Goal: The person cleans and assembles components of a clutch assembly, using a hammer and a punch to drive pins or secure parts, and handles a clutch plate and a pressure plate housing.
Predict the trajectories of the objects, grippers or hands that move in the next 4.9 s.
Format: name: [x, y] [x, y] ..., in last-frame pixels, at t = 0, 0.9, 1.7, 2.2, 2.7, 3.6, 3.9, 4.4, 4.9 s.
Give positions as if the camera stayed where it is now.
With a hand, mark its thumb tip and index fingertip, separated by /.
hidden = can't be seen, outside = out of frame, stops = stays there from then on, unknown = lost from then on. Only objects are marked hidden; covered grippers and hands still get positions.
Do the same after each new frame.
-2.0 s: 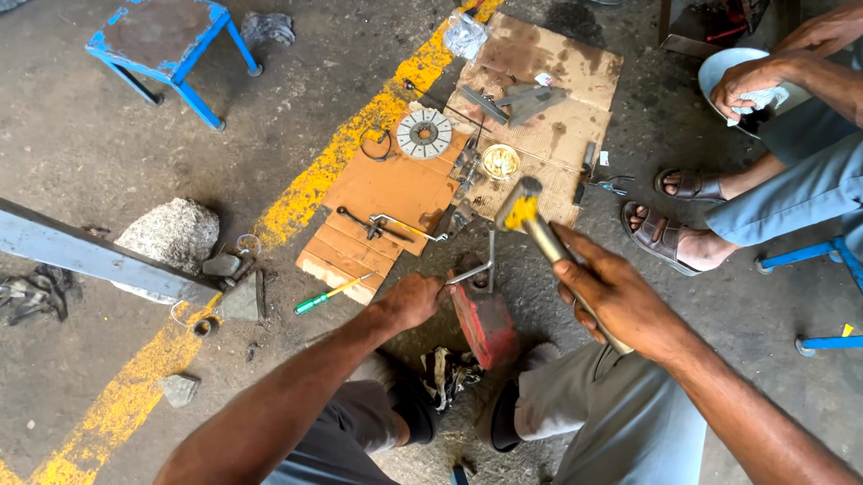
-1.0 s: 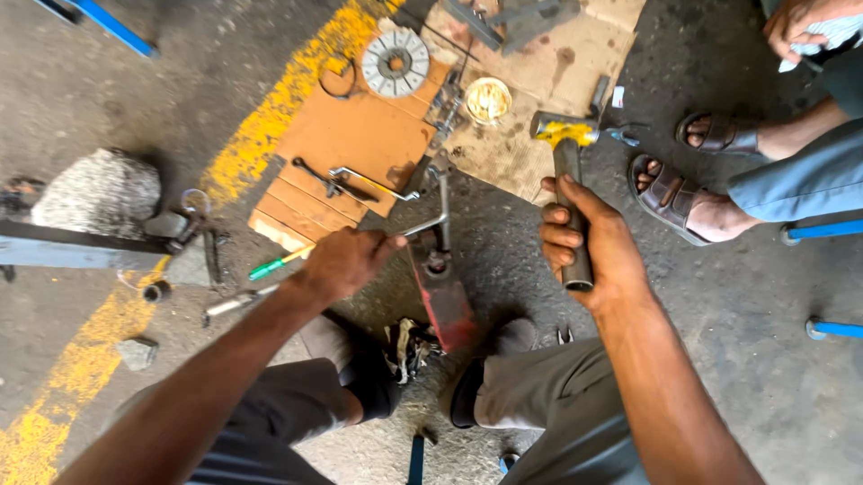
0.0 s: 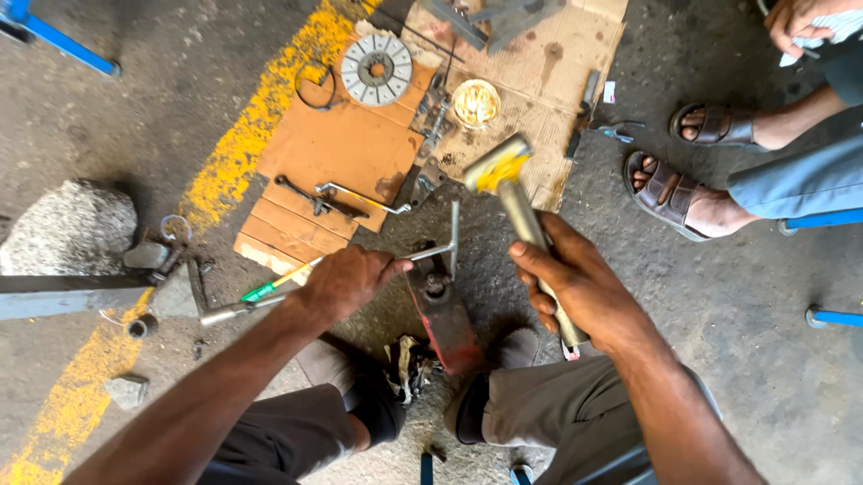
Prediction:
small steel hammer with yellow paint: [522, 218] [532, 230] [491, 290] [493, 286] [488, 279] [494, 280] [485, 280] [487, 259] [460, 322]
T-handle socket wrench: [353, 276] [365, 278] [422, 267] [415, 256] stops
left hand: [409, 268]/[384, 277] [423, 269]/[399, 284] [446, 269]/[429, 262] [435, 253]/[413, 257] [433, 253]/[411, 259] [436, 247]/[412, 254] [436, 247]/[411, 256] [441, 248]/[414, 258] [433, 239]/[418, 254]
right hand: [517, 251]/[513, 226] [526, 264]/[539, 218] [484, 320]/[500, 275] [485, 315]/[501, 269] [486, 308]/[500, 267] [488, 312]/[505, 271] [479, 303]/[487, 267] [478, 288]/[493, 245] [463, 349]/[464, 300]

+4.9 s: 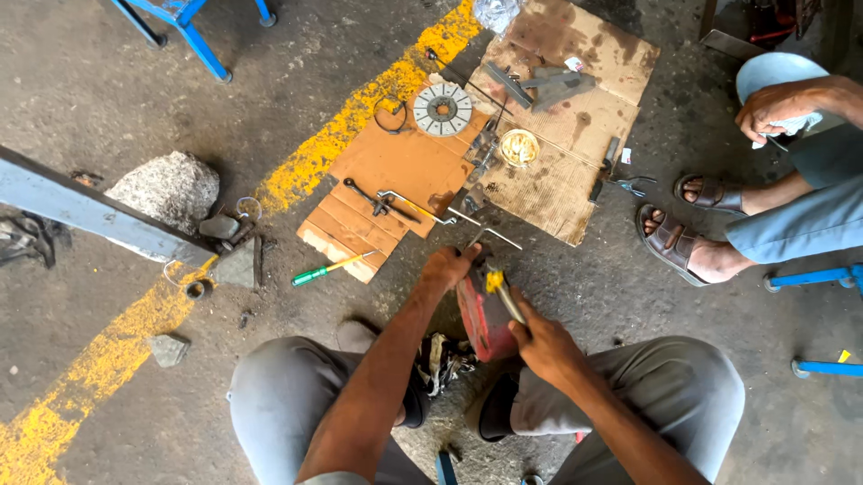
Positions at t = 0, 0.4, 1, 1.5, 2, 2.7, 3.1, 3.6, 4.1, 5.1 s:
small steel hammer with yellow paint: [507, 299] [483, 286] [535, 267] [530, 264] [512, 229] [490, 186] [529, 210] [515, 201] [510, 235] [374, 240]
T-handle socket wrench: [456, 261] [425, 237] [393, 235] [392, 278] [394, 279] [395, 280] [393, 280] [397, 283] [405, 273] [261, 331]
left hand: [479, 245]/[459, 264] [435, 222]/[429, 243] [426, 232]/[421, 215] [430, 266]/[411, 268] [432, 267]/[418, 271] [432, 270]/[416, 275] [432, 274]/[414, 278] [438, 274]/[418, 274] [442, 276]/[419, 276] [269, 330]/[265, 328]
right hand: [508, 321]/[511, 282] [486, 305]/[486, 271] [531, 280]/[535, 255] [528, 273]/[531, 246] [508, 242]/[517, 211] [497, 213]/[501, 169] [530, 232]/[527, 194] [517, 224]/[517, 182] [514, 255]/[506, 216] [392, 302]/[397, 273]

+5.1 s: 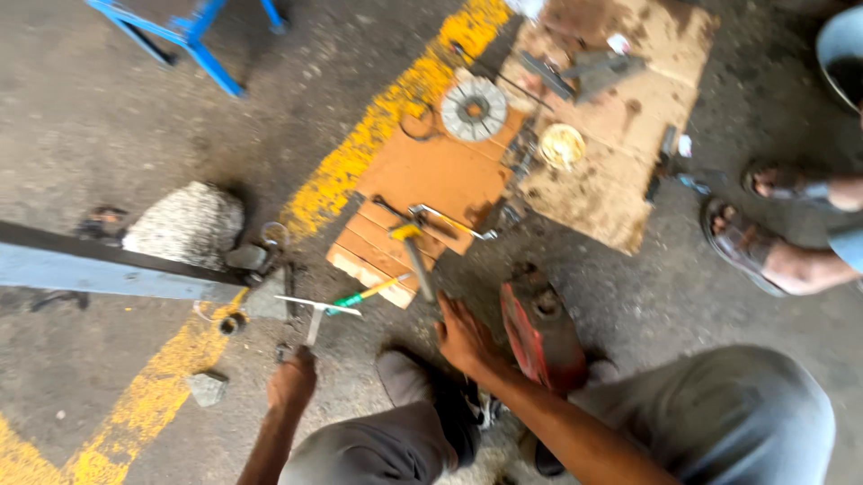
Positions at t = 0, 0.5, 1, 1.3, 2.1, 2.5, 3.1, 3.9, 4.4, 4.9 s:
small steel hammer with yellow paint: [417, 260] [423, 280] stops
T-handle socket wrench: [303, 357] [318, 336] [313, 326] stops
dirty black and white rag: [483, 404] [474, 393] [508, 267] [603, 228] [590, 252] [591, 253] [601, 245] stops
black metal lever with linkage plate: [414, 221] [414, 221] [414, 221] [414, 221] [402, 232] [398, 231] [487, 231] [572, 334] [557, 327] [557, 310]
left hand: [312, 358]/[308, 355] [349, 324]/[343, 314] [488, 222]/[511, 249] [453, 260]/[442, 244] [421, 246]/[413, 225] [417, 232]/[405, 226] [497, 188]/[497, 210] [570, 278]/[575, 287] [535, 282]/[566, 304] [544, 266]/[569, 288]
right hand: [441, 327]/[445, 295] [481, 379]/[489, 380] [511, 288]/[513, 241] [587, 198]/[609, 183] [581, 247]/[582, 242] [576, 240]/[568, 234] [563, 193]/[545, 190] [625, 254]/[619, 217] [560, 285]/[545, 282] [571, 288]/[552, 279]

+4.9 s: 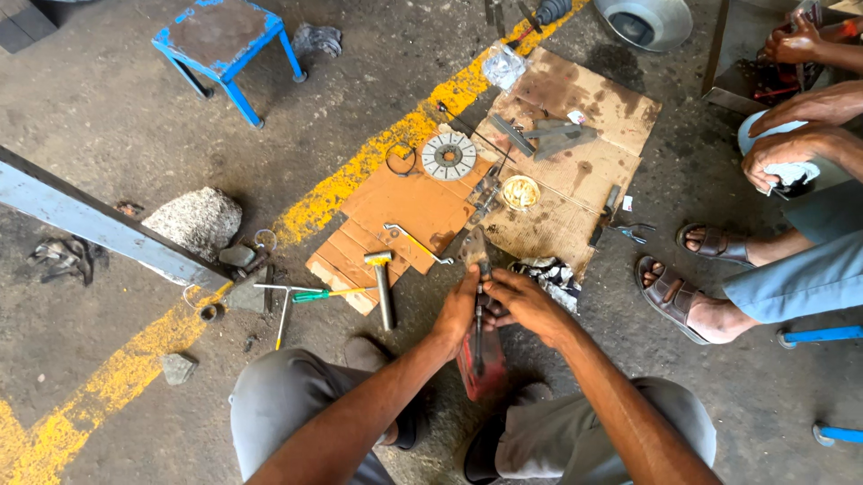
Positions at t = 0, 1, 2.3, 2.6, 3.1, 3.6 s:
black metal lever with linkage plate: [477, 303] [510, 316] [508, 342] [509, 340] [512, 345] [496, 351]
left hand: [471, 268]/[492, 291] [484, 278]/[486, 289] [485, 313]/[479, 292] [485, 316]/[480, 296] [489, 315]/[483, 295] [476, 309]/[482, 295]
right hand: [488, 285]/[479, 281] [515, 296]/[508, 296] [514, 327]/[506, 318] [518, 326]/[509, 317] [521, 331]/[512, 322] [503, 343]/[501, 329]

